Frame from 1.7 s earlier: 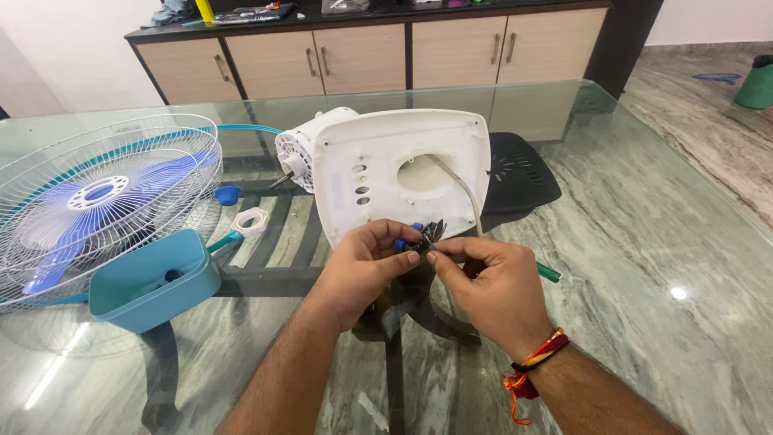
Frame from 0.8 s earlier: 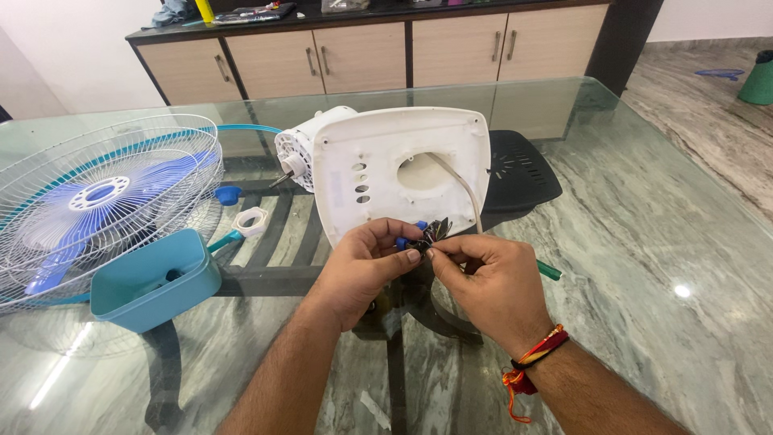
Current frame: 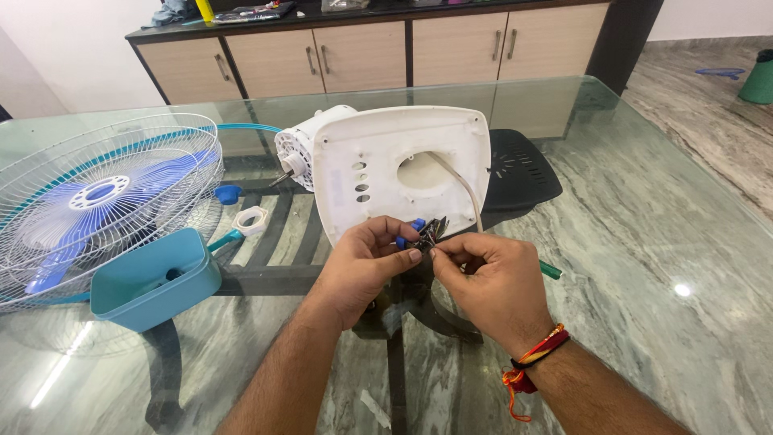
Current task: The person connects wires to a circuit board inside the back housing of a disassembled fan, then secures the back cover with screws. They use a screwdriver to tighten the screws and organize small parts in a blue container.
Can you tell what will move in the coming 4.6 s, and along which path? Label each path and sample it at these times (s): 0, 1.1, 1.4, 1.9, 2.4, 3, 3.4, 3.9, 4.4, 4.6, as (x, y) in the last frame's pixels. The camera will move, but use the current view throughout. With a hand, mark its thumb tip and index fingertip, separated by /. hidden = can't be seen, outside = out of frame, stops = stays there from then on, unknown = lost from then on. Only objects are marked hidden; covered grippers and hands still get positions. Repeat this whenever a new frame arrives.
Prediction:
left hand: (417, 255)/(416, 237) (422, 258)/(417, 238) (421, 257)/(416, 238) (426, 262)/(420, 248) (427, 258)/(424, 243) (431, 262)/(429, 246) (430, 266)/(426, 249) (430, 263)/(429, 245) stops

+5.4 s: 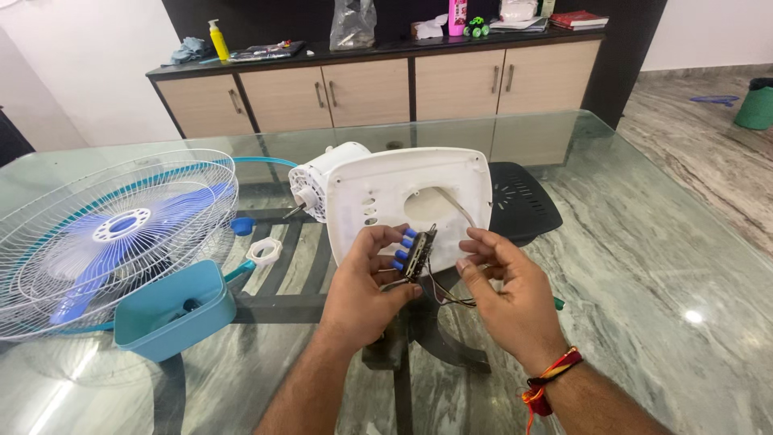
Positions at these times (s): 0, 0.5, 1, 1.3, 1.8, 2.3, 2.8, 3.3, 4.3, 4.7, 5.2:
black switch board with blue buttons: (417, 254) (441, 263) (411, 247) (374, 213) (365, 214) (363, 216) (355, 227) (360, 229) (367, 230) stops
blue plastic container: (175, 311) (175, 311) (175, 311) (175, 311) (175, 311) (175, 311) (175, 311) (175, 311) (257, 297) (277, 303) (272, 308)
left hand: (417, 290)/(403, 241) (426, 306)/(425, 241) (357, 248)/(354, 223) (358, 254)/(355, 225) (356, 249)/(359, 226) (356, 240)/(357, 225) (371, 245)/(341, 234) (361, 243)/(326, 226) (217, 324)/(201, 321) (235, 326)/(226, 326) (240, 331)/(227, 324)
right hand: (459, 265)/(466, 234) (444, 275)/(445, 255) (411, 246)/(421, 236) (360, 227)/(390, 206) (355, 226)/(381, 200) (359, 229)/(382, 212) (471, 259)/(466, 253) (452, 280)/(450, 265) (342, 322)/(342, 291) (337, 320)/(335, 304) (291, 319)/(297, 317)

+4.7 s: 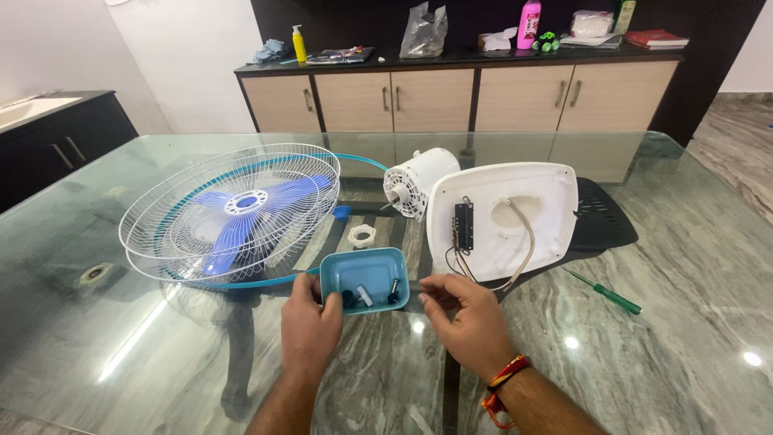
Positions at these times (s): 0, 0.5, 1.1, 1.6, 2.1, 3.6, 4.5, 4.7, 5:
blue plastic container: (365, 280) (361, 284) (359, 280) (357, 281) (342, 267) (366, 288) stops
left hand: (331, 294)/(323, 293) (336, 299)/(325, 292) (337, 299)/(321, 288) (337, 297)/(320, 288) (316, 259)/(284, 264) (376, 317)/(343, 258) (372, 321)/(348, 263) stops
right hand: (423, 300)/(420, 286) (377, 294)/(381, 294) (369, 302)/(380, 299) (376, 302)/(381, 294) (490, 243)/(486, 234) (387, 277)/(380, 269) (382, 297)/(370, 298) (377, 299)/(363, 301) (378, 295)/(355, 293)

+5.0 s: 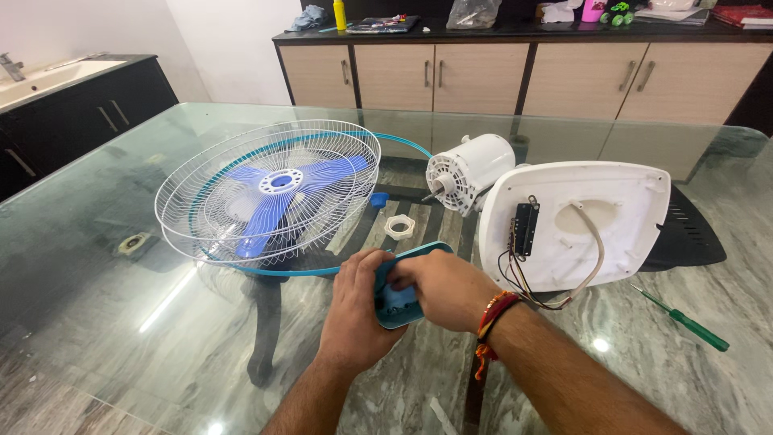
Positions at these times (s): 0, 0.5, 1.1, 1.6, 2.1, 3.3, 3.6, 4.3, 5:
right hand: (418, 290)/(393, 286) (440, 284)/(414, 279) (457, 299)/(416, 266) (439, 292)/(402, 282) (444, 284)/(418, 276) (437, 291)/(421, 291) (444, 294)/(426, 299) (440, 289)/(412, 283) (414, 291)/(400, 280)

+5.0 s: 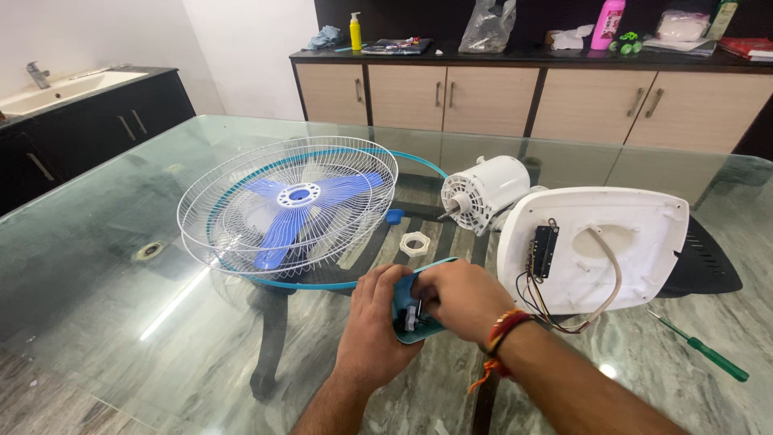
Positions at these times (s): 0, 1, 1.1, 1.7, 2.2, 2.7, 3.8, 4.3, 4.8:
blue plastic container: (423, 302) (423, 304) (422, 303) (423, 306) (424, 305) (426, 305) (418, 295) (416, 288) (390, 275)
left hand: (422, 337)/(407, 270) (423, 336)/(408, 273) (422, 336)/(407, 272) (423, 338)/(410, 276) (425, 338)/(411, 275) (423, 338)/(411, 275) (420, 329)/(409, 271) (417, 326)/(387, 252) (466, 293)/(451, 233)
right hand: (432, 312)/(419, 300) (442, 316)/(431, 322) (444, 315)/(434, 321) (460, 318)/(451, 322) (457, 318)/(439, 321) (458, 318)/(453, 319) (442, 299)/(441, 296) (521, 276)/(512, 272) (576, 296)/(572, 286)

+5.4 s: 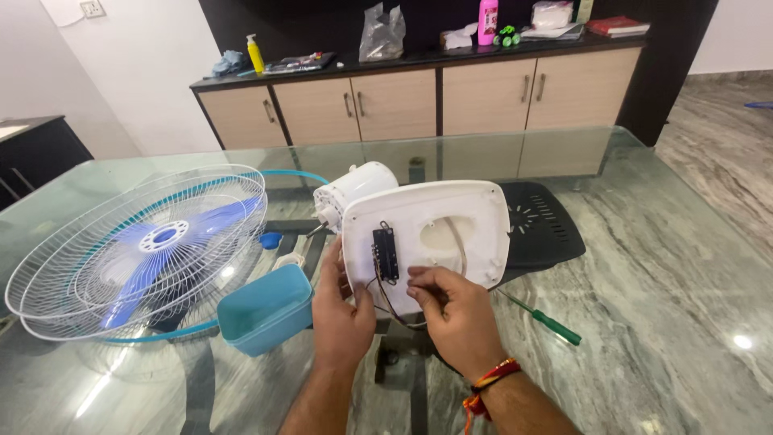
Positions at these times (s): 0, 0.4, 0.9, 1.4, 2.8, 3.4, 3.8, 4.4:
left hand: (362, 287)/(343, 239) (373, 281)/(371, 261) (381, 279)/(381, 269) (383, 285)/(383, 273) stops

